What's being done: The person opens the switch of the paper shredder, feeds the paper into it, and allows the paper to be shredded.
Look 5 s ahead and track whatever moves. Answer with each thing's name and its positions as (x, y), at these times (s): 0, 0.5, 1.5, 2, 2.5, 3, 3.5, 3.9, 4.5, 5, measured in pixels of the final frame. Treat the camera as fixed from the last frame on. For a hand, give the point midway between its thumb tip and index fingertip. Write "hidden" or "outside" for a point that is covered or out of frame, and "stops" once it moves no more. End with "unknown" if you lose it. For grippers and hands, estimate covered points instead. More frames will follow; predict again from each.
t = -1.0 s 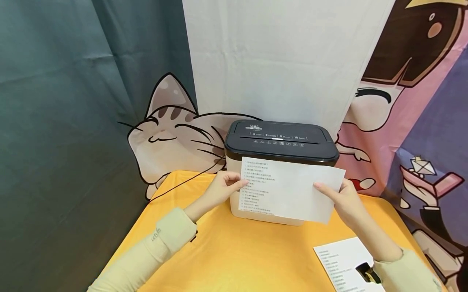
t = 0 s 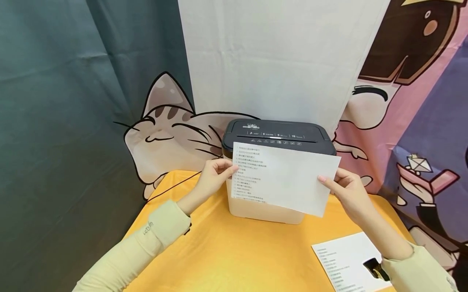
printed white paper sheet: (283, 178) (280, 175) (281, 159) (283, 146) (285, 133) (287, 123) (286, 118) (288, 116) (285, 115) (282, 119)
left hand: (238, 169) (235, 167) (236, 153) (237, 141) (238, 128) (240, 117) (242, 112) (246, 109) (245, 110) (244, 114)
right hand: (319, 177) (322, 178) (325, 162) (326, 149) (328, 136) (330, 126) (330, 121) (330, 120) (326, 118) (321, 122)

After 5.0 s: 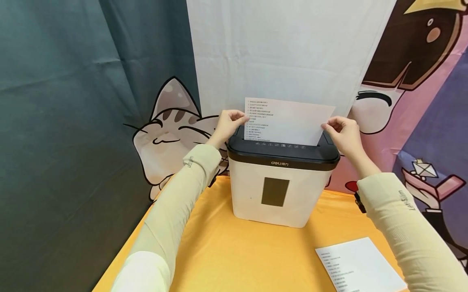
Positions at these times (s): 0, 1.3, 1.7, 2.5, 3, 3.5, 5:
printed white paper sheet: (287, 122) (284, 129) (284, 130) (283, 139) hidden hidden hidden
left hand: (249, 118) (248, 129) (249, 130) (249, 131) (247, 129) (246, 133) (256, 187)
right hand: (325, 125) (320, 137) (319, 139) (318, 138) (320, 137) (327, 139) (365, 177)

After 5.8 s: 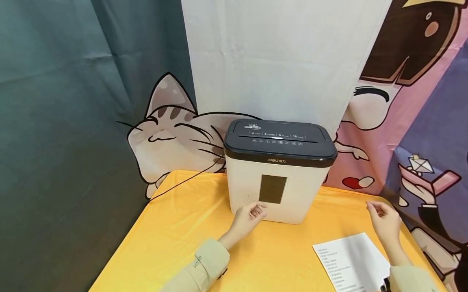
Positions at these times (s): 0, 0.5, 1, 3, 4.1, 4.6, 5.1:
printed white paper sheet: (353, 263) (353, 263) (353, 263) (348, 258) (321, 245) (304, 232) (292, 225)
left hand: (267, 212) (274, 226) (282, 235) (296, 251) (296, 245) (286, 239) (274, 232)
right hand: (371, 205) (375, 230) unknown

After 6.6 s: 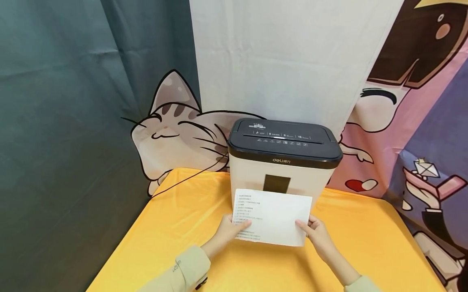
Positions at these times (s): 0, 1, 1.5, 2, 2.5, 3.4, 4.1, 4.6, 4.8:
printed white paper sheet: (271, 217) (278, 198) (283, 186) (284, 171) (282, 159) (286, 136) (290, 121) (291, 117) (292, 118)
left hand: (250, 223) (254, 203) (250, 191) (242, 175) (240, 161) (242, 137) (248, 124) (251, 117) (253, 116)
right hand: (295, 220) (306, 198) (315, 190) (317, 173) (314, 164) (321, 144) (329, 127) stops

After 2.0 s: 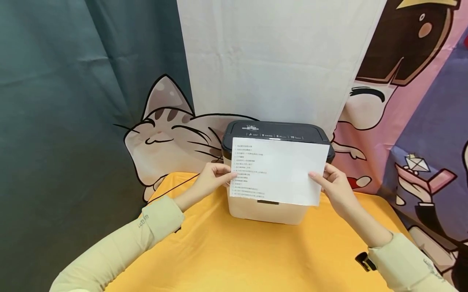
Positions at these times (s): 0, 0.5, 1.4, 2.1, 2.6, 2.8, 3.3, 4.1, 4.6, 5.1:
printed white paper sheet: (277, 171) (275, 159) (278, 136) (282, 122) (282, 118) (283, 118) (283, 118) (278, 123) (276, 125) (276, 129)
left hand: (236, 177) (234, 163) (234, 139) (241, 126) (243, 118) (245, 118) (246, 119) (241, 117) (240, 121) (240, 125)
right hand: (310, 172) (306, 163) (312, 143) (319, 126) (320, 123) (319, 122) (319, 120) (314, 128) (313, 125) (313, 131)

